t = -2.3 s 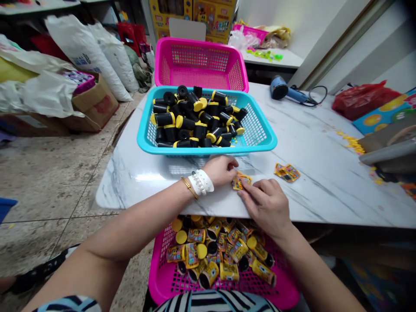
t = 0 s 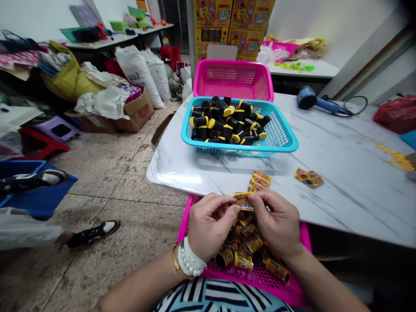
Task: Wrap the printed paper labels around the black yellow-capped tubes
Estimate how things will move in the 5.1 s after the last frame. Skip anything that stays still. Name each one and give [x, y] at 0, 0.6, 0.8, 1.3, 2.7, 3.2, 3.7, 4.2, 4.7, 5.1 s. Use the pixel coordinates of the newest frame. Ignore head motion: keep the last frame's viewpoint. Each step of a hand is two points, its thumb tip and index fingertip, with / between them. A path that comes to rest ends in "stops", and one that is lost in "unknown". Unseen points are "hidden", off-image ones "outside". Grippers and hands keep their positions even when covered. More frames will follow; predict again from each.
yellow printed sleeve label: [244, 201] [232, 199] [228, 190] [213, 183] [226, 177] [227, 180] [227, 183] [231, 190] [227, 188] [232, 195]
black tube with yellow cap: hidden hidden hidden hidden [263, 171] [242, 181] [239, 187] [237, 191] [232, 190] [236, 196]
left hand: [238, 208]/[241, 205] [230, 204]/[231, 201] [222, 192]/[224, 195] [213, 181]/[208, 188] [225, 175]/[221, 178] [227, 176]/[225, 181] [224, 176]/[221, 183] [231, 199]/[231, 180] [236, 186]/[239, 185] [243, 195]/[244, 191]
right hand: [250, 197]/[248, 205] [239, 199]/[236, 204] [234, 190]/[232, 197] [238, 138]/[235, 139] [269, 173]/[266, 162] [245, 186]/[246, 175] [243, 199]/[244, 180] [246, 200]/[247, 182] [245, 197]/[236, 182] [250, 209]/[248, 191]

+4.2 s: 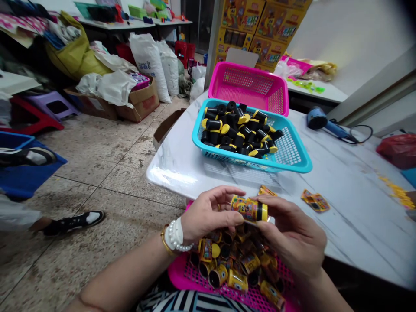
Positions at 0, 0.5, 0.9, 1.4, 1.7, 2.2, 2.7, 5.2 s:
yellow printed sleeve label: [244, 208] [239, 205] [243, 213] [249, 221] [250, 228] [250, 235] [250, 237] hidden
black tube with yellow cap: [251, 210] [245, 208] [248, 215] [252, 223] [253, 229] [253, 239] [253, 243] hidden
left hand: [247, 220]/[244, 196] [252, 205]/[252, 202] [258, 217]/[256, 210] [259, 224]/[254, 214] [262, 242]/[261, 230] [256, 235]/[250, 236] [257, 230]/[249, 244] [219, 201]/[217, 195]
right hand: [259, 222]/[265, 202] [257, 217]/[255, 201] [260, 231]/[266, 213] [256, 240]/[262, 225] [258, 237]/[256, 235] [260, 248]/[264, 245] [256, 252]/[258, 244] [340, 159]/[339, 156]

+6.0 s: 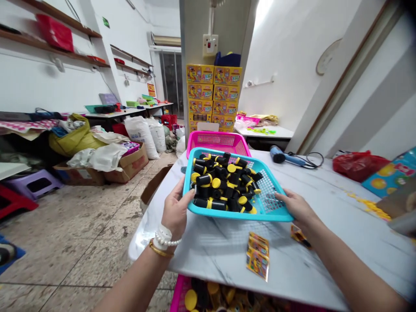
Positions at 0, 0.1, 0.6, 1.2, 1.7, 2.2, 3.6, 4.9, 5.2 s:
turquoise plastic basket of tubes: [235, 185] [234, 183] [230, 177] [232, 177] [225, 174] stops
yellow printed sleeve label: hidden hidden hidden hidden hidden [257, 260] [227, 277] [215, 230] [215, 231]
left hand: [197, 189]/[191, 173] [197, 188]/[189, 172] [202, 167]/[195, 152] [191, 186]/[185, 172] [190, 186]/[184, 175] [235, 257]/[240, 260] [214, 280]/[215, 282] [213, 228]/[211, 231] [215, 226]/[215, 231]
right hand: [272, 195]/[270, 190] [272, 194]/[270, 189] [265, 195]/[264, 194] [274, 184]/[272, 179] [263, 181]/[267, 175] [263, 256]/[260, 256] [233, 270]/[231, 281] [235, 230]/[231, 221] [232, 238]/[229, 224]

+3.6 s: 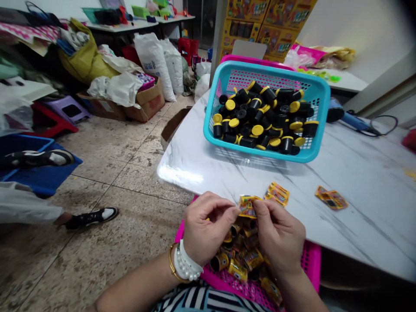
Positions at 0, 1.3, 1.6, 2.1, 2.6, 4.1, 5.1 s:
yellow printed sleeve label: [249, 206] [241, 169] [242, 169] [242, 175] [244, 179] [258, 194] hidden
black tube with yellow cap: hidden [260, 171] [257, 174] [253, 179] [248, 181] [262, 196] hidden
left hand: [238, 206]/[238, 208] [240, 166]/[236, 169] [244, 165]/[240, 170] [240, 166]/[238, 174] [263, 182]/[260, 177] [264, 198]/[262, 191] [251, 224]/[247, 225]
right hand: [255, 203]/[250, 210] [266, 172]/[261, 164] [261, 178]/[259, 166] [256, 186]/[257, 175] [259, 188]/[259, 170] [266, 207]/[271, 194] [279, 208]/[275, 200]

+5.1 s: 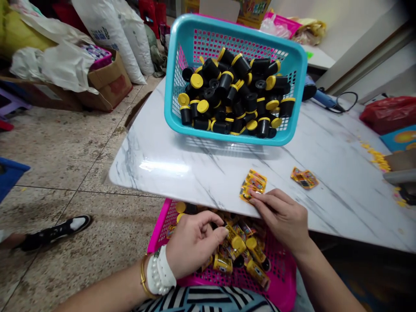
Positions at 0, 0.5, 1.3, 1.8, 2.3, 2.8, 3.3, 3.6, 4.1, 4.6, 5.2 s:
yellow printed sleeve label: [250, 192] [246, 187] [241, 183] [228, 178] [220, 173] [207, 170] [223, 159] [230, 159] [229, 166] [234, 174] [236, 186]
black tube with yellow cap: hidden hidden hidden hidden hidden [237, 129] [255, 156] [253, 160] [245, 168] [247, 177] [240, 186]
left hand: [227, 225]/[224, 225] [242, 187]/[240, 195] [234, 184]/[231, 185] [222, 175]/[219, 180] [220, 169]/[212, 175] [210, 162]/[202, 168] [224, 155]/[219, 161] [228, 158]/[224, 160] [229, 160]/[224, 167] [234, 170]/[230, 159] [244, 181]/[239, 180]
right hand: [256, 201]/[252, 193] [247, 193]/[251, 171] [245, 182]/[243, 192] [233, 162]/[232, 176] [211, 128]/[226, 132] [232, 129]/[239, 127] [256, 161]/[254, 146] [252, 166]/[253, 151] [241, 174]/[244, 160] [245, 187]/[250, 168] [245, 196]/[249, 180]

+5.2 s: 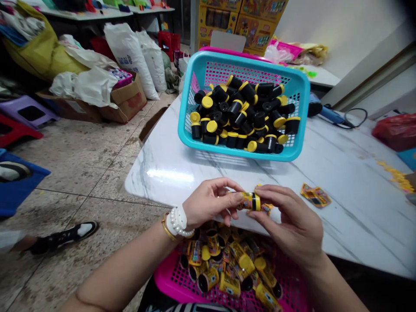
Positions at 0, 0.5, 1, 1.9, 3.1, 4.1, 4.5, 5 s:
yellow printed sleeve label: [244, 200] [245, 205] [247, 205] [254, 217] [260, 222] hidden hidden hidden
black tube with yellow cap: [248, 201] [250, 206] [252, 207] [257, 220] [262, 225] hidden hidden hidden
yellow printed sleeve label: hidden hidden hidden hidden hidden [257, 209] [262, 205] [259, 192]
left hand: [252, 197]/[247, 195] [257, 212]/[253, 204] [256, 207]/[257, 202] [265, 205]/[255, 219] [266, 210]/[261, 235] [245, 214]/[241, 214] [266, 202]/[258, 201] [247, 181]/[242, 191]
right hand: [253, 212]/[258, 196] [260, 218]/[261, 204] [260, 220]/[263, 206] [262, 226]/[263, 215] [268, 237]/[268, 224] [261, 209]/[258, 207] [268, 204]/[267, 203] [264, 184]/[261, 195]

